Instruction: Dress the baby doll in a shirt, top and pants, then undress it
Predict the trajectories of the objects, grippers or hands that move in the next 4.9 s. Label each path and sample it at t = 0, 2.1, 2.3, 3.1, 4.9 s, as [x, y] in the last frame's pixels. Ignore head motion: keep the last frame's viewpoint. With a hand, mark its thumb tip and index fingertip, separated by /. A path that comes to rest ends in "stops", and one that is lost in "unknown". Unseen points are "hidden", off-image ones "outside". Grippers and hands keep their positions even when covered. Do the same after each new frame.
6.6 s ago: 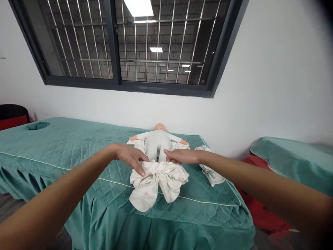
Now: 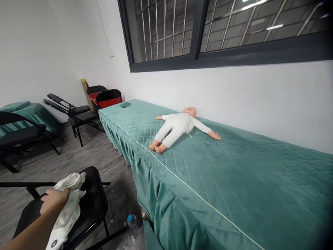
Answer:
white baby top with teal print: outside outside outside [266, 197] [253, 185]
white baby pants with teal print: outside outside outside [291, 174] outside

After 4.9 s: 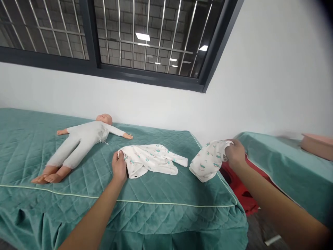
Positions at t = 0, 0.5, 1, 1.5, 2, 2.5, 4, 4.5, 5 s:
white baby top with teal print: [150, 160] [149, 161] [148, 161] [143, 151] [147, 173] [146, 187] [163, 144] [154, 170] [152, 174]
white baby pants with teal print: [209, 160] [198, 161] [202, 162] [209, 165] stops
left hand: [122, 149]/[125, 151] [124, 152]/[125, 151] [124, 153]/[126, 151] [121, 128]/[123, 132] [169, 145]/[173, 142] [143, 159]/[142, 156] [125, 126]/[126, 128] [130, 146]/[134, 145] [143, 151]/[142, 147]
right hand: [225, 144]/[223, 140] [201, 166]/[194, 159] [210, 172]/[198, 162] [168, 153]/[166, 140] [177, 145]/[172, 149] [151, 162]/[150, 161] [195, 136]/[190, 134] [169, 155]/[165, 147] [156, 154]/[162, 149]

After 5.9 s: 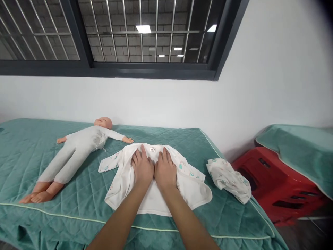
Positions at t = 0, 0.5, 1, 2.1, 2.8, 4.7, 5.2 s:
white baby top with teal print: [155, 181] [156, 181] [157, 179] [163, 162] [160, 160] [167, 159] [170, 161]
left hand: [148, 158]/[142, 146] [147, 158]/[141, 146] [149, 156]/[144, 144] [155, 148]/[148, 143] [155, 158]/[147, 151] [132, 161]/[131, 152] [135, 165]/[140, 160]
right hand: [159, 162]/[161, 152] [158, 159]/[164, 150] [161, 158]/[168, 148] [164, 147]/[171, 144] [163, 155]/[171, 149] [141, 142]/[141, 138] [147, 139]/[148, 136]

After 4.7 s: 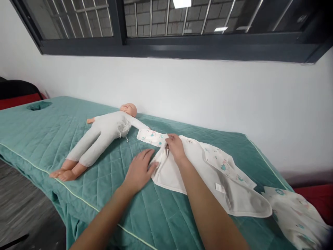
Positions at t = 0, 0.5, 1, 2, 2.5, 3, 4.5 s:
white baby top with teal print: [200, 170] [204, 175] [206, 174] [196, 172] [192, 171] stops
left hand: [155, 162]/[155, 151] [159, 169]/[165, 164] [176, 181]/[180, 179] [152, 160]/[149, 154] [155, 163]/[159, 161] [157, 164]/[160, 163] [157, 166]/[160, 164]
right hand: [167, 140]/[167, 135] [175, 138]/[176, 134] [184, 146]/[186, 144] [176, 146]/[172, 142] [175, 154]/[179, 144] [228, 162]/[235, 165] [221, 163]/[212, 154]

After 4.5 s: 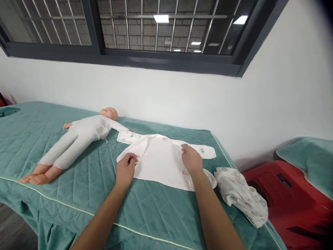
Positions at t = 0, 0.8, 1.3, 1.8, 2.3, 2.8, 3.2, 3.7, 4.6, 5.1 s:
left hand: [133, 159]/[137, 158] [134, 159]/[137, 158] [138, 163]/[143, 161] [159, 146]/[158, 141] [157, 141]/[156, 130] [158, 141]/[157, 133] [159, 143]/[155, 137] [157, 144]/[149, 137] [155, 145]/[149, 141] [160, 151]/[154, 144]
right hand: [186, 152]/[181, 146] [196, 145]/[194, 138] [175, 150]/[178, 143] [174, 151]/[177, 142] [174, 150]/[180, 139] [174, 149]/[179, 139] [173, 149]/[179, 145] [169, 143]/[177, 143] unknown

